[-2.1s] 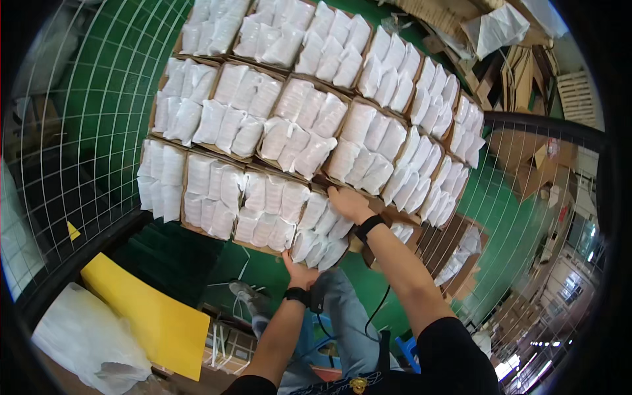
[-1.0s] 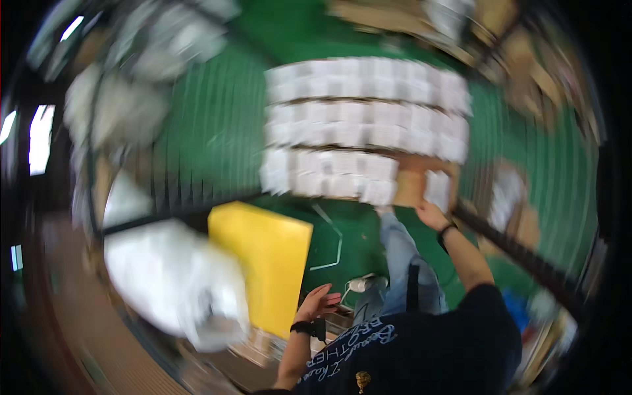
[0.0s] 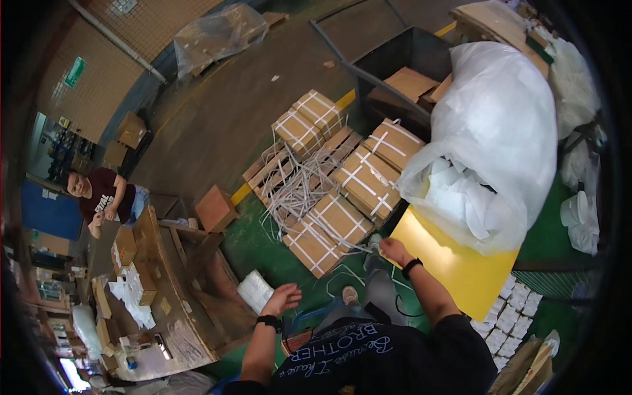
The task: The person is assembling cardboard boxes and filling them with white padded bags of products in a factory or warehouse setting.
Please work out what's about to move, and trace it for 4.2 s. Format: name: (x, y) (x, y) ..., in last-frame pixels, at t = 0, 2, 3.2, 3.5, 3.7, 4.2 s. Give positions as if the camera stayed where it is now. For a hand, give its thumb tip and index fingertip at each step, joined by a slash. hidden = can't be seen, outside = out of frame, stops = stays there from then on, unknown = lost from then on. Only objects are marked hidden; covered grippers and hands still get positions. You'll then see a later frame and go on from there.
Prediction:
left hand: (293, 287)/(295, 286) (346, 197)/(347, 198) (357, 215)/(357, 214) (360, 202)/(360, 199) (358, 198)/(359, 199) (355, 210)/(356, 218)
right hand: (380, 244)/(381, 246) (391, 167)/(395, 166) (387, 195)/(389, 194) (378, 208)/(378, 202) (371, 203)/(374, 201) (400, 212)/(417, 198)

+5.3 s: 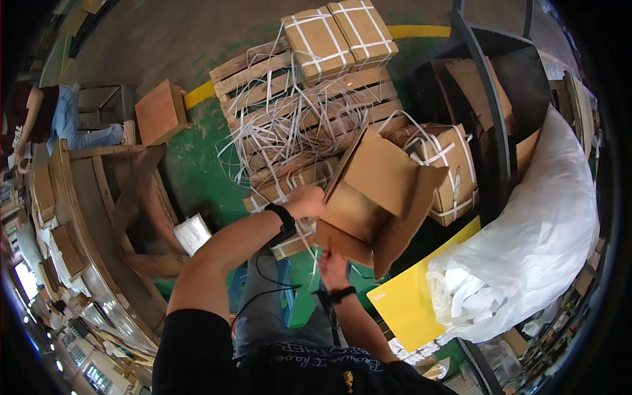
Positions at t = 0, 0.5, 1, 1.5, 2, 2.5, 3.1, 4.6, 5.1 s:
large brown cardboard carton: (373, 202) (371, 200) (366, 197) (377, 199) (371, 198) (372, 197) (371, 197) (362, 187) (325, 187)
small tan cardboard box: (348, 211) (348, 211) (348, 211) (348, 211) (350, 216) (348, 218) (349, 218) (343, 214) (328, 224)
left hand: (321, 208)/(314, 208) (347, 248)/(346, 246) (353, 226)/(344, 217) (341, 235)/(343, 227) (336, 238)/(335, 231) (348, 237)/(350, 230) (333, 244)/(340, 237) (338, 224)/(340, 217) (341, 233)/(344, 226)
right hand: (337, 243)/(333, 246) (348, 244)/(353, 241) (344, 251)/(347, 237) (348, 239)/(350, 234) (346, 253)/(351, 246) (355, 242)/(355, 240) (352, 242)/(350, 238) (359, 201)/(368, 192) (353, 200)/(365, 196)

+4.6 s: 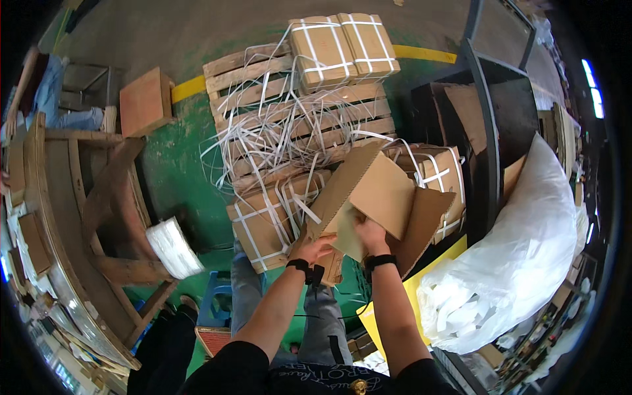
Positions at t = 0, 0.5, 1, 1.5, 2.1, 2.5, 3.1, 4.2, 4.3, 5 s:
large brown cardboard carton: (377, 202) (332, 199) (333, 214) (333, 214) (333, 214) (333, 214) hidden (386, 213) (381, 209) (375, 211)
small tan cardboard box: (346, 229) (334, 240) (334, 242) (337, 245) (282, 299) (159, 289) (27, 170) hidden hidden hidden
left hand: (332, 239)/(333, 232) (333, 248)/(335, 241) (329, 255)/(333, 248) (334, 253)/(338, 239) (275, 283)/(282, 269) (130, 288)/(148, 267) (28, 200)/(25, 184) (348, 227)/(346, 222) (346, 216)/(343, 211) (372, 201)/(363, 207)
right hand: (356, 217)/(365, 207) (350, 215)/(362, 211) (336, 239)/(351, 208) (345, 241)/(360, 211) (301, 287)/(312, 262) (161, 255)/(170, 243) (39, 197)/(38, 176) (389, 254)/(395, 249) (387, 247)/(392, 245) (381, 177)/(392, 162)

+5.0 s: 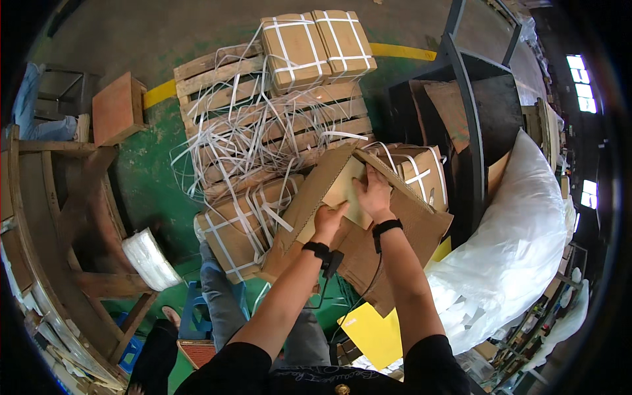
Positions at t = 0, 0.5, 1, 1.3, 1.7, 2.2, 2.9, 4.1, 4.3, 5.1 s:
large brown cardboard carton: (355, 212) (355, 212) (355, 212) (355, 212) (355, 212) (355, 212) (355, 212) (352, 223) (349, 222) (337, 220)
small tan cardboard box: (348, 190) (328, 215) (331, 269) (256, 324) (22, 279) hidden hidden hidden hidden hidden
small tan cardboard box: hidden hidden hidden hidden hidden hidden hidden (334, 239) (327, 241) (303, 233)
left hand: (349, 206)/(340, 213) (305, 223)/(314, 216) (303, 260)/(313, 260) (250, 316)/(266, 311) unknown
right hand: (358, 181)/(370, 165) (326, 238)/(341, 202) (334, 286)/(352, 257) (281, 334)/(309, 304) (33, 263)/(39, 240) (13, 243)/(8, 217) (293, 282)/(296, 279) (323, 216)/(330, 215) (321, 218)/(328, 212) (293, 248)/(303, 231)

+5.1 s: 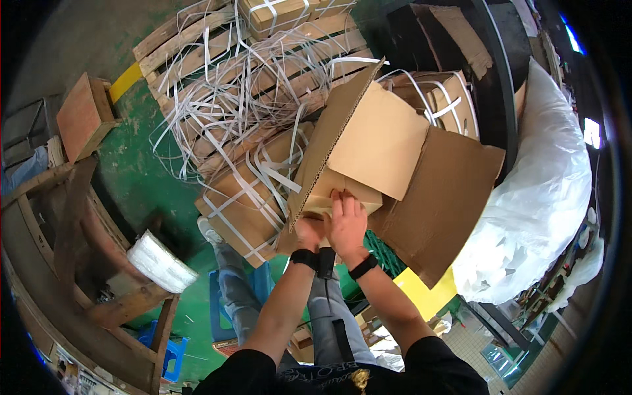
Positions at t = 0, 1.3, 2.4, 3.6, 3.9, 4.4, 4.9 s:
large brown cardboard carton: (375, 168) (375, 168) (375, 168) (375, 168) (375, 168) (375, 168) (409, 179)
small tan cardboard box: (341, 197) (346, 211) outside (36, 294) stops
left hand: (302, 208)/(320, 199) (336, 212)/(345, 200) outside/(202, 385) unknown
right hand: (334, 217)/(344, 195) (349, 220)/(355, 175) (334, 377)/(282, 363) (63, 332)/(52, 299) (113, 318)/(114, 298) (359, 221)/(357, 215) (425, 141)/(424, 130)

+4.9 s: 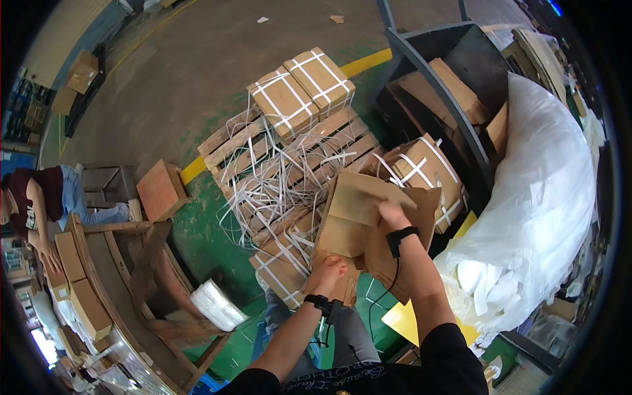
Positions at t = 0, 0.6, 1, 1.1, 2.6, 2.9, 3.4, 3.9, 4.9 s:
small tan cardboard box: hidden hidden hidden hidden (322, 313) (265, 370) (101, 367) (47, 301) (36, 282)
left hand: (338, 259)/(339, 258) (345, 213)/(348, 218) (346, 219)/(352, 219) (347, 221)/(352, 221) (309, 290)/(330, 292) (250, 324)/(277, 314) (88, 342)/(103, 333) (60, 312)/(53, 296) (79, 313)/(69, 301)
right hand: (372, 195)/(373, 186) (364, 211)/(365, 204) (374, 218)/(376, 211) (378, 215)/(380, 209) (351, 335)/(366, 304) (301, 362)/(302, 331) (112, 346)/(117, 332) (70, 308)/(64, 281) (284, 323)/(286, 314)

